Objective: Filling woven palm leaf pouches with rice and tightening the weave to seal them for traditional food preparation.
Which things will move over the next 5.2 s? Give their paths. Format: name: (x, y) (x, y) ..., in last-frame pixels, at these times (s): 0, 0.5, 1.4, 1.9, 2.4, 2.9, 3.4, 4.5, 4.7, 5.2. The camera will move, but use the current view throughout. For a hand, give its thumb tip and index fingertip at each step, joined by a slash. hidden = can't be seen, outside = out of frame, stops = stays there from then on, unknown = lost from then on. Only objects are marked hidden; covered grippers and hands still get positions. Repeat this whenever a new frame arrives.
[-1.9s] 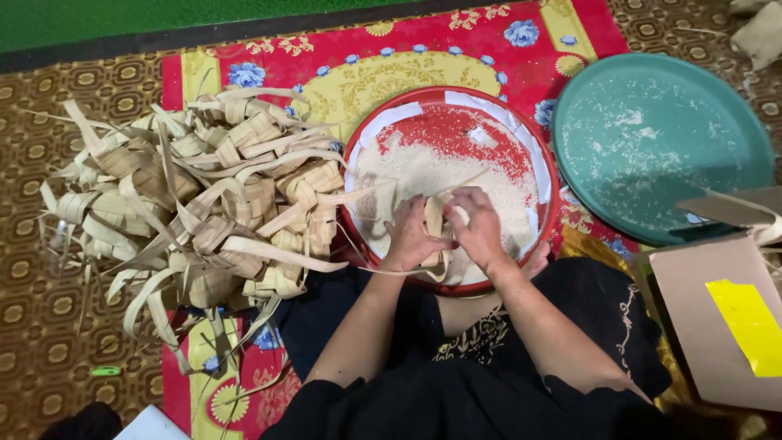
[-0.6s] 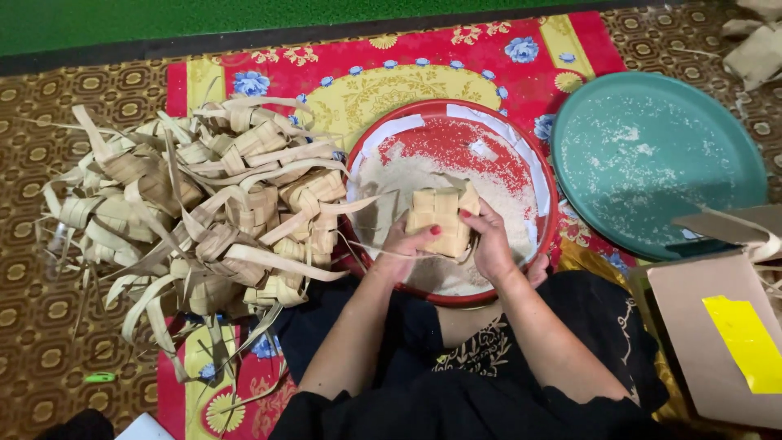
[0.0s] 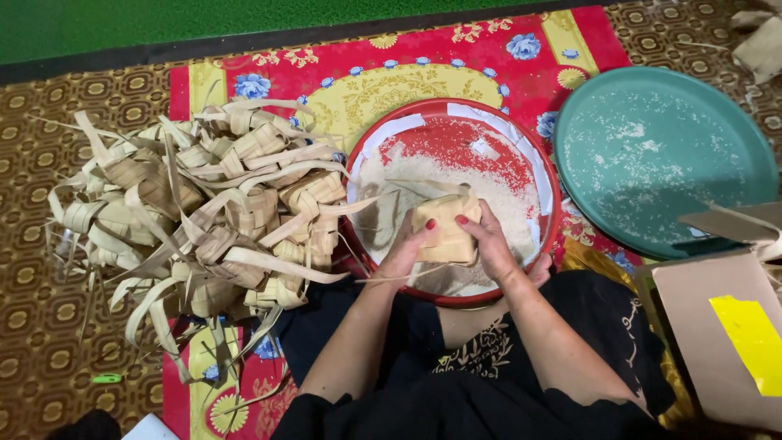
woven palm leaf pouch: (446, 229) (444, 237) (457, 229) (457, 236) (450, 232) (458, 237) (460, 241) (443, 243) (440, 241) (472, 214)
left hand: (431, 217)/(427, 208) (447, 226)/(433, 205) (470, 278)/(438, 186) (477, 258)/(469, 223) (474, 251)/(457, 212) (488, 267)/(465, 206) (479, 263)/(473, 216) (458, 247)/(421, 187) (452, 231)/(410, 190) (422, 266)/(395, 225)
right hand: (460, 219)/(462, 198) (466, 223)/(446, 225) (468, 226)/(452, 225) (473, 219)/(454, 220) (524, 256)/(502, 255) (526, 290)/(502, 287) (525, 296)/(500, 295) (465, 249)/(439, 236) (458, 221)/(435, 236) (491, 205)/(464, 207)

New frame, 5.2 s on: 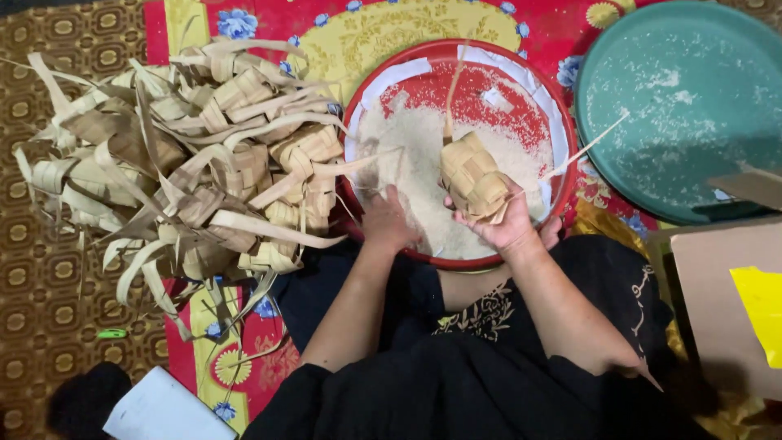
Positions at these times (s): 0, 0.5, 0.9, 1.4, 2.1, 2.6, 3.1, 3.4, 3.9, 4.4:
woven palm leaf pouch: (474, 177) (468, 174) (463, 175) (436, 199) (443, 201) (439, 200) (450, 209) (445, 201) (432, 194) (432, 208)
left hand: (421, 231)/(394, 187) (427, 225)/(414, 196) (440, 223)/(435, 207) (404, 166)/(415, 170) (423, 178)/(417, 163) (439, 187)/(424, 152) (469, 224)/(453, 155) (441, 196)/(412, 136) (435, 175)/(430, 182) (408, 167)/(419, 156)
right hand: (495, 167)/(466, 169) (489, 164)/(465, 169) (484, 170)/(462, 172) (440, 205)/(449, 163) (450, 198)/(470, 154) (456, 188)/(441, 192) (455, 187)/(436, 192) (457, 189)/(440, 190) (430, 212)/(428, 173) (444, 191)/(436, 186)

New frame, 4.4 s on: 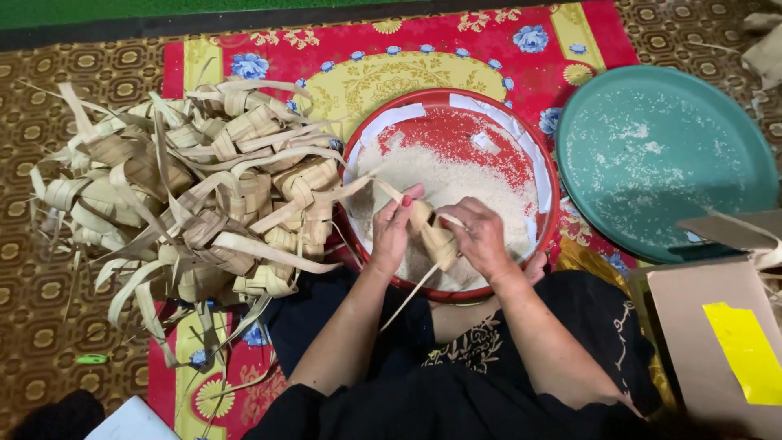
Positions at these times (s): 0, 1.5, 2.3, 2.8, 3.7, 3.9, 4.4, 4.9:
woven palm leaf pouch: (434, 236) (431, 235) (430, 226) (436, 229) (384, 195) (300, 159) (245, 178) (264, 187)
left hand: (412, 196)/(423, 186) (420, 204)/(426, 214) (418, 203)/(429, 204) (429, 210)/(428, 226) (360, 152)/(369, 175) (275, 110)/(277, 149) (195, 116)/(196, 146) (236, 142)/(232, 143)
right hand: (445, 220)/(438, 215) (450, 217)/(446, 194) (435, 255)/(435, 209) (432, 254)/(440, 206) (460, 238)/(470, 204) (462, 239)/(468, 208) (461, 243)/(465, 215) (461, 245)/(463, 219)

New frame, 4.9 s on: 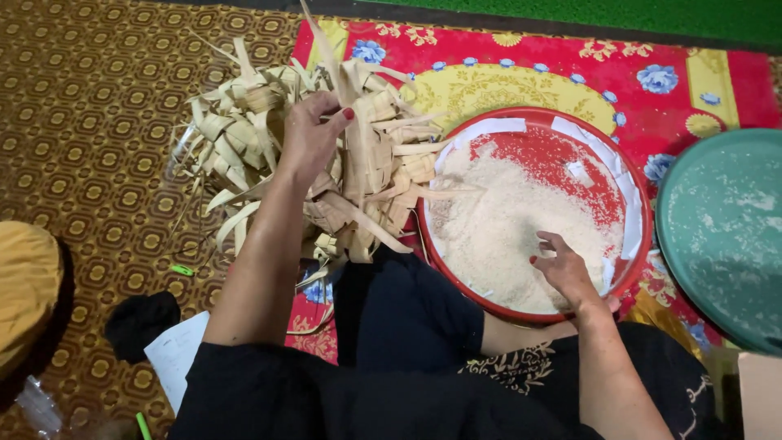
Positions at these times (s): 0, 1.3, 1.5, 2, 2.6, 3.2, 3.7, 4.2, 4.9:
woven palm leaf pouch: (367, 156) (377, 135) (355, 57) (305, 58) (309, 65) hidden hidden hidden hidden
left hand: (355, 111)/(351, 111) (381, 93)/(371, 97) outside (278, 25)/(268, 22) (268, 49)/(262, 44) (484, 144)/(496, 133) (513, 212)/(526, 205) (484, 206)/(498, 198) outside
right hand: (531, 261)/(540, 235) (531, 261)/(531, 236) (532, 262)/(531, 237) (534, 262)/(533, 239) (535, 259)/(536, 239) (697, 306)/(710, 276) outside outside outside

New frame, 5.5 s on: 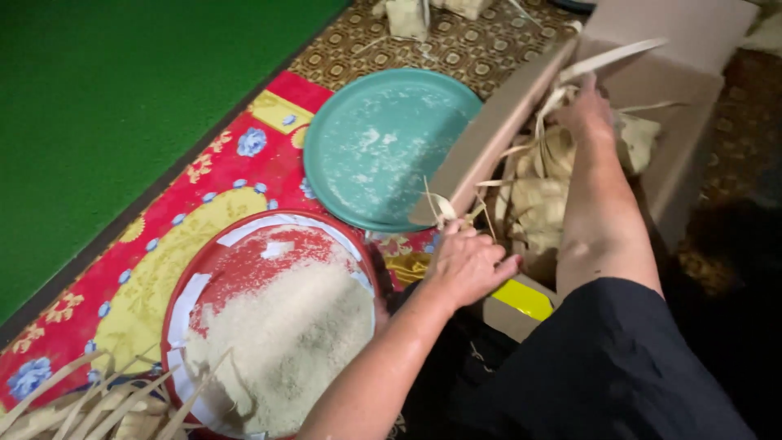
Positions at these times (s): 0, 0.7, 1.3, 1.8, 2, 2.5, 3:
pale long-tailed woven pouch: (572, 103) (521, 187) (544, 259) (540, 228) (540, 227) (462, 333) (201, 350)
greenish woven pouch: (635, 142) (635, 142) (623, 154) (625, 142) (631, 151) (631, 151) hidden
tan woven pouch: (552, 154) (552, 154) (552, 154) (552, 154) (546, 159) (540, 184) (509, 299)
left hand: (517, 255)/(492, 268) (541, 245)/(466, 185) (498, 242)/(494, 206) (496, 241)/(493, 214) (498, 238)/(496, 208) (487, 248)/(471, 208) (249, 350)/(232, 340)
right hand: (553, 117)/(582, 85) (570, 148)/(543, 129) (618, 123)/(626, 109) (610, 109)/(603, 128) (542, 139)/(555, 127) (555, 150)/(579, 133) (601, 123)/(681, 82)

